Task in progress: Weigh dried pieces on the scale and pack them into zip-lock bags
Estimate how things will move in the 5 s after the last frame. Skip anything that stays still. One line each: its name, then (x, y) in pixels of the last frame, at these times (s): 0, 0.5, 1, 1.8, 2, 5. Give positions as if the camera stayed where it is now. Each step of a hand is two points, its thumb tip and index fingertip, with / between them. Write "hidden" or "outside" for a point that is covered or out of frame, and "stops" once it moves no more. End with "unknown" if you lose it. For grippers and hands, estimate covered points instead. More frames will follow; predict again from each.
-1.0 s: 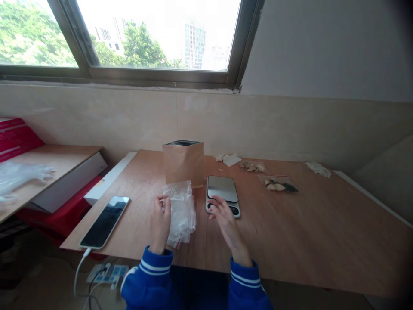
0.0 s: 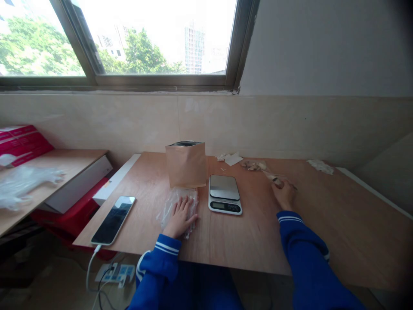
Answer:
clear zip-lock bag: (277, 182) (220, 202) (197, 208) (209, 202) (233, 194) hidden
left hand: (195, 214)/(192, 199) (209, 210)/(207, 205) (200, 206)/(199, 211) (199, 207)/(198, 218) (190, 204)/(191, 219) unknown
right hand: (273, 182)/(276, 180) (229, 188)/(221, 188) (205, 208)/(205, 208) (225, 198)/(223, 203) (243, 196)/(239, 200) (185, 215)/(182, 207)

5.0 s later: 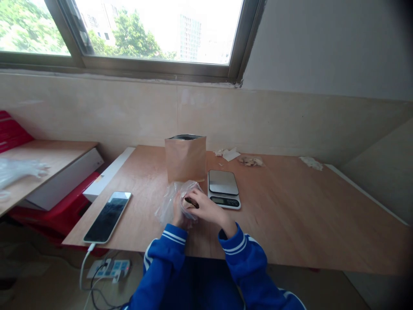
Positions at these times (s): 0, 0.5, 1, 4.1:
handful of pale and brown dried pieces: (190, 202) (203, 170) (191, 134) hidden
right hand: (186, 211)/(182, 203) (198, 170)/(199, 166) (188, 134)/(187, 130) (186, 206)/(185, 202)

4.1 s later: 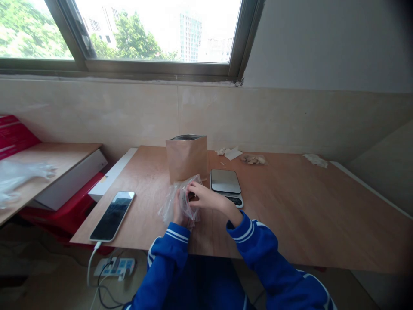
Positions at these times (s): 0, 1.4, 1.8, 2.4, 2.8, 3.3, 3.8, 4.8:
clear zip-lock bag: (190, 197) hidden (195, 199) (210, 192) (189, 194) (201, 201) stops
right hand: (189, 205)/(187, 201) (182, 139)/(181, 144) (199, 166)/(197, 164) (210, 192)/(215, 184) (219, 202)/(214, 203) (240, 208)/(231, 201) (243, 206)/(230, 200) (275, 204)/(274, 204)

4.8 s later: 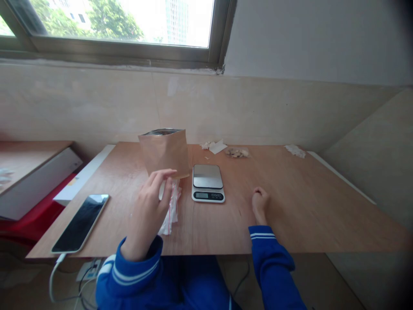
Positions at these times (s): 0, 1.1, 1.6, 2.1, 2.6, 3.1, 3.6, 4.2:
dark brown dried pieces: hidden hidden hidden hidden (167, 126) (210, 170) (212, 175) (212, 174)
right hand: (255, 196)/(254, 196) (252, 194)/(249, 194) (251, 194)/(247, 193) (250, 194)/(247, 193) (250, 194)/(246, 193) (250, 193)/(246, 193) (249, 193)/(246, 193) (247, 189)/(243, 184)

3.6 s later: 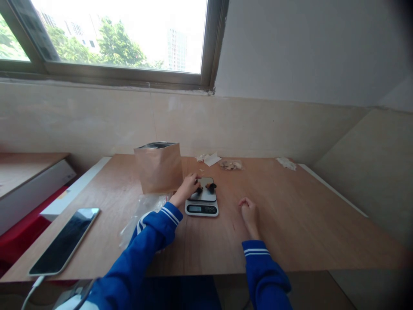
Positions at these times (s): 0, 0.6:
left hand: (197, 183)/(201, 180) (172, 152)/(176, 149)
right hand: (243, 206)/(240, 206) (241, 202)/(236, 197)

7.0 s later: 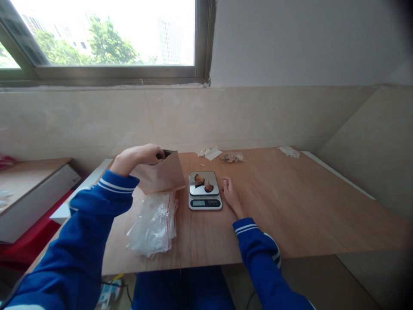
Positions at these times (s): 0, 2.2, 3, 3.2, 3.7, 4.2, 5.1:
tan dried piece: hidden (199, 187) (199, 191) (199, 191) (175, 193) (177, 192) (200, 189)
left hand: (159, 163)/(165, 163) (197, 180)/(197, 179) (208, 184)/(210, 183) (201, 180)/(204, 181) (192, 206)/(192, 198) (186, 203)/(191, 201) (202, 190)/(204, 186)
right hand: (225, 181)/(221, 179) (228, 171)/(224, 167) unknown

